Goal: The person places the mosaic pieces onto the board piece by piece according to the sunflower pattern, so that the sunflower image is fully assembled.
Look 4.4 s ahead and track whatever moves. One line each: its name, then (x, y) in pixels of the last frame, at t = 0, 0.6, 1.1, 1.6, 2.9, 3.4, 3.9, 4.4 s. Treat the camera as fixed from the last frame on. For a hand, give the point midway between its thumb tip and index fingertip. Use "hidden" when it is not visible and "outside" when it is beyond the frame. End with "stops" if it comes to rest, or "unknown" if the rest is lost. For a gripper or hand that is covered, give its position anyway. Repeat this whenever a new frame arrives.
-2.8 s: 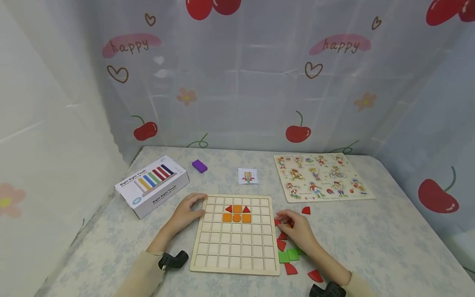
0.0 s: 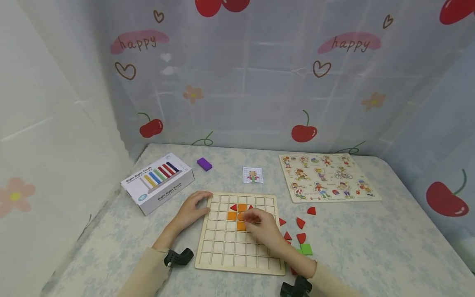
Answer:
red triangle tile: (282, 222) (282, 222) (282, 221) (283, 222) (251, 228) stops
right hand: (246, 221) (284, 217) (282, 218) (282, 219) (254, 223) stops

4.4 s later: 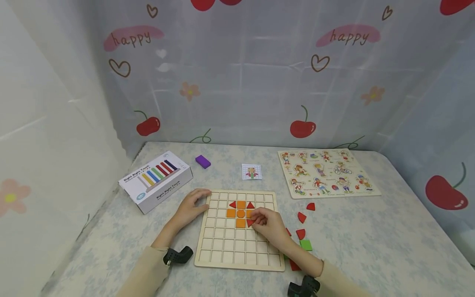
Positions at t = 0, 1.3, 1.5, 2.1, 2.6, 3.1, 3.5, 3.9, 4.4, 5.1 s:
red triangle tile: (288, 232) (288, 232) (286, 230) (259, 218) (232, 222) stops
right hand: (253, 221) (286, 226) (286, 224) (260, 214) (233, 220) (231, 219) (229, 221) (230, 220) (231, 218) (278, 212)

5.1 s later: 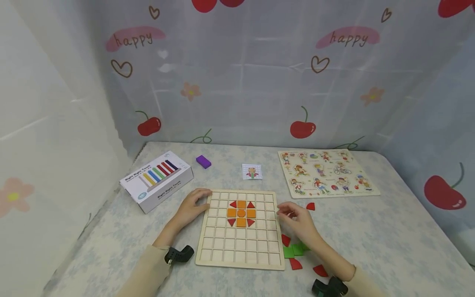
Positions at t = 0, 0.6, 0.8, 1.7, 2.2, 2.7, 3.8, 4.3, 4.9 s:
green square tile: (305, 247) (305, 247) (306, 244) (292, 229) (248, 225) (241, 232) stops
right hand: (278, 211) (308, 236) (308, 240) (295, 229) (251, 226) (244, 232) (268, 228) (297, 240) (299, 244)

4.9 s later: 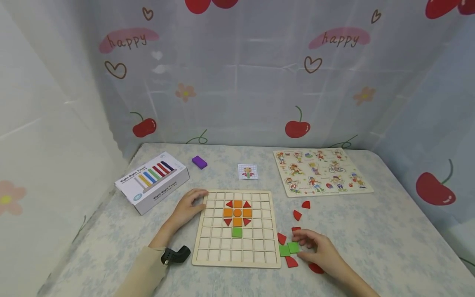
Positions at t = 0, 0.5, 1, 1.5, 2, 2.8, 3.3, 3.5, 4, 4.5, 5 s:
green square tile: (294, 247) (288, 240) (246, 241) (237, 242) stops
green square tile: (284, 251) (284, 251) (284, 251) (284, 251) (284, 251) (284, 251) (284, 251) (285, 251) (285, 257) (284, 250) (247, 255)
right hand: (294, 243) (290, 239) (249, 241) (239, 243) (240, 243) (276, 242) (287, 249) (286, 248) (283, 253) (282, 248) (246, 254)

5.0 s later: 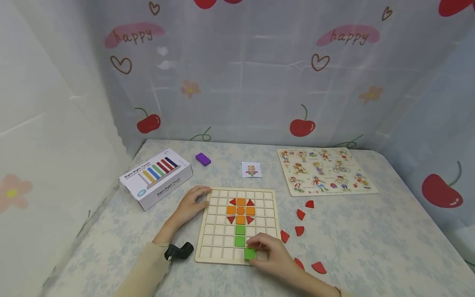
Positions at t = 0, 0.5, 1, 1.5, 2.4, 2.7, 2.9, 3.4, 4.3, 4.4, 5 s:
green square tile: (250, 253) (241, 253) stops
red quarter-circle tile: (310, 204) (310, 204) (310, 204) (310, 204) (310, 204) (310, 204) (310, 204) (307, 206) (260, 224) (255, 226) (251, 231)
right hand: (250, 252) (241, 254) (241, 255) (240, 255) (303, 211) (316, 204) (314, 204) (312, 205) (264, 223) (258, 226) (253, 231)

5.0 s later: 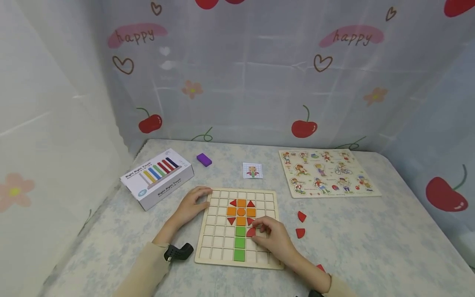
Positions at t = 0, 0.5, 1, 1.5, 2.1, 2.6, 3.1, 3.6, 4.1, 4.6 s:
red quarter-circle tile: (301, 233) (301, 233) (300, 232) (300, 232) (297, 230) (283, 228) (262, 233) stops
right hand: (253, 232) (253, 233) (284, 222) (299, 229) (296, 229) (282, 228) (261, 233) (263, 229) (304, 213) (303, 216)

